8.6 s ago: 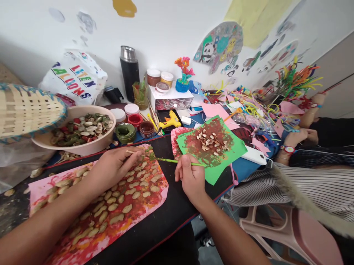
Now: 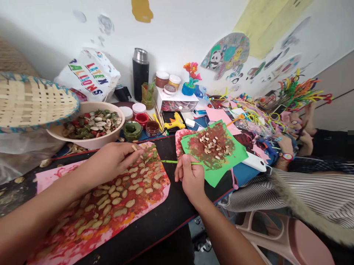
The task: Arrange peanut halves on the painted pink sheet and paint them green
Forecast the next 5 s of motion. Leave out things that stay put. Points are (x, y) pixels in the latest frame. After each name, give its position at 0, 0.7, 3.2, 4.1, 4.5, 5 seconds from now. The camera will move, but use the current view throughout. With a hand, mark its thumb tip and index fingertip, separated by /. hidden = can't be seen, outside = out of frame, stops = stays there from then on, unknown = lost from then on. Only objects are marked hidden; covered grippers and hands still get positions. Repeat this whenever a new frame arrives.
small wooden stick: hidden (136, 149) (136, 149) (143, 152) stops
right hand: (185, 152)/(178, 170) (188, 152)/(181, 170) (186, 156)/(179, 172) (194, 157)/(185, 174) stops

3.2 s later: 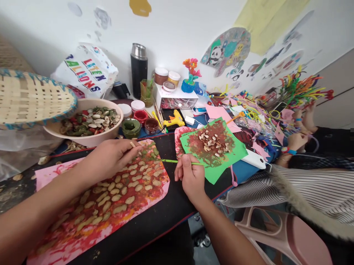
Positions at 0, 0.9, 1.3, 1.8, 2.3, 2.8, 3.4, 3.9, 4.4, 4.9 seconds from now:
thin green paintbrush: (179, 162) (183, 163) (184, 162) (183, 162) (183, 163) (184, 161) (182, 162) (184, 162) (167, 130) (142, 119)
small wooden stick: (134, 146) (142, 150) (142, 150) (141, 150) (141, 150) (141, 149) (141, 150) (142, 151) (122, 137) (88, 121)
left hand: (142, 148)/(135, 157) (151, 151)/(151, 155) (151, 152)/(150, 155) (151, 152)/(151, 155) (150, 152)/(150, 155) (150, 152)/(150, 155) (150, 152)/(149, 155) (151, 152)/(153, 156) (132, 135)/(129, 150) (92, 116)/(98, 132)
right hand: (185, 153)/(178, 170) (193, 154)/(185, 171) (193, 153)/(184, 170) (192, 153)/(185, 172) (190, 154)/(184, 172) (194, 152)/(186, 169) (191, 153)/(184, 171) (196, 150)/(187, 170) (178, 114)/(172, 138) (126, 108)/(135, 130)

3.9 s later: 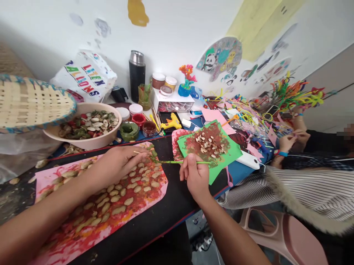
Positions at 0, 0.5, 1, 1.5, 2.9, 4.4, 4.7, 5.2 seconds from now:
thin green paintbrush: (180, 163) (164, 133) (140, 122) (144, 126) (171, 161) (170, 164) (167, 165) (171, 163)
small wooden stick: (140, 153) (120, 139) (88, 124) (103, 139) (125, 151) (131, 152) stops
left hand: (148, 154)/(150, 158) (130, 138)/(127, 152) (93, 119)/(97, 134) (109, 137)/(95, 152) (135, 152)/(126, 163) (140, 153)/(132, 164) stops
right hand: (191, 151)/(184, 171) (174, 117)/(168, 139) (125, 112)/(133, 133) (141, 111)/(142, 133) (178, 148)/(174, 166) (175, 151)/(172, 170) (172, 152)/(169, 171) (180, 150)/(175, 170)

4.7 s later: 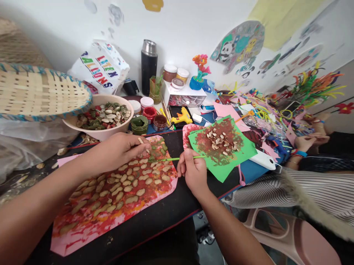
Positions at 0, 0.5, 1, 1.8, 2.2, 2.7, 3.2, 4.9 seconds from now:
small wooden stick: (143, 144) (144, 144) (143, 143) (143, 143) (143, 142) (143, 143) (144, 146) (134, 141)
left hand: (154, 146)/(144, 157) (154, 146)/(144, 156) (153, 146)/(143, 156) (153, 145)/(143, 156) (153, 145)/(142, 156) (153, 146)/(143, 156) (154, 148)/(145, 159) (146, 144)/(133, 154)
right hand: (186, 147)/(181, 166) (194, 145)/(187, 165) (194, 146)/(187, 166) (183, 148)/(179, 169) (193, 148)/(186, 166) (195, 148)/(188, 167) (194, 145)/(188, 164) (179, 148)/(175, 168)

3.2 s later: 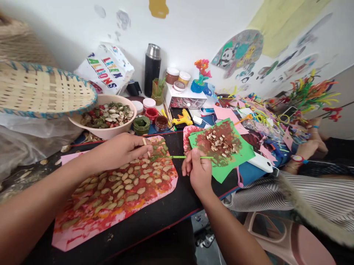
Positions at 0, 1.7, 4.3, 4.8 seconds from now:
thin green paintbrush: (185, 157) (174, 160) (174, 159) (178, 161)
small wooden stick: (146, 146) (137, 140) hidden (145, 143)
left hand: (156, 148)/(146, 158) (148, 143)/(135, 153) unknown
right hand: (195, 145)/(188, 164) (180, 148)/(176, 167) (181, 148)/(176, 164) (187, 148)/(181, 167)

